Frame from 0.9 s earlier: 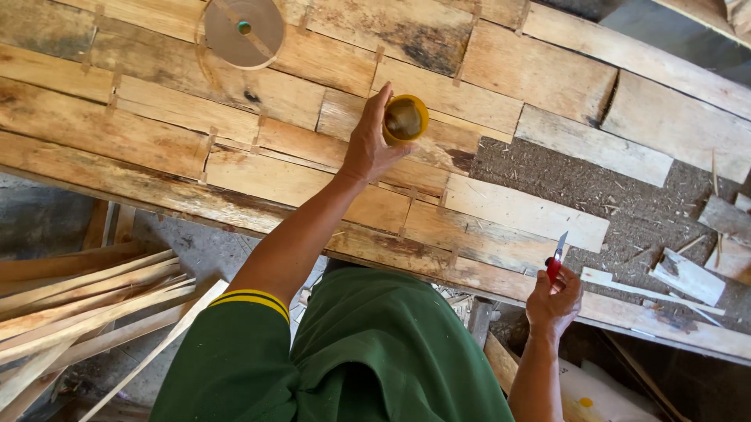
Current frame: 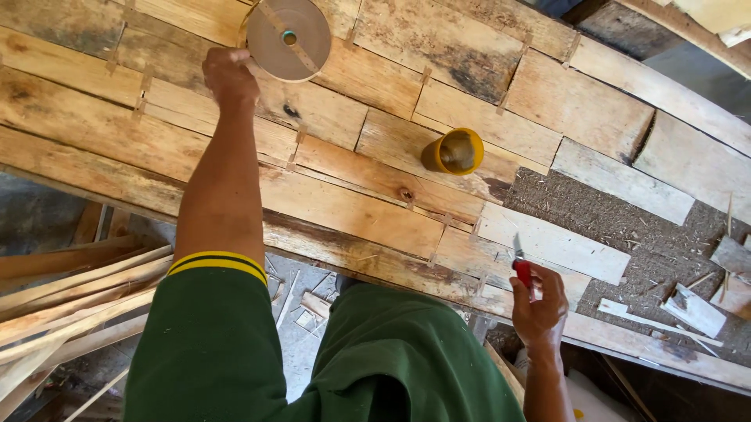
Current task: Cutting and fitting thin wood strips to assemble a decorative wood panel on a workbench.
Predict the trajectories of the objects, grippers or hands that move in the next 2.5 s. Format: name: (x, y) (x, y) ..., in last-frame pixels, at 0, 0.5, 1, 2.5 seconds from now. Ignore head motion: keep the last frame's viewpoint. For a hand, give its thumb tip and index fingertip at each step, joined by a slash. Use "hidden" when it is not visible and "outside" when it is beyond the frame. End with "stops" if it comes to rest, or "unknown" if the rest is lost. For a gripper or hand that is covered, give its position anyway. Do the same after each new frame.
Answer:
red utility knife: (521, 265) (433, 231) (342, 140) (565, 241)
strip of brown tape: (244, 42) (263, 57) (297, 121) hidden
left hand: (235, 55)/(240, 52) (266, 60)/(265, 43) (307, 129)/(315, 105) (377, 174)/(375, 168)
right hand: (517, 276)/(530, 264) (435, 239)/(432, 220) (358, 151)/(353, 134) (553, 253)/(572, 252)

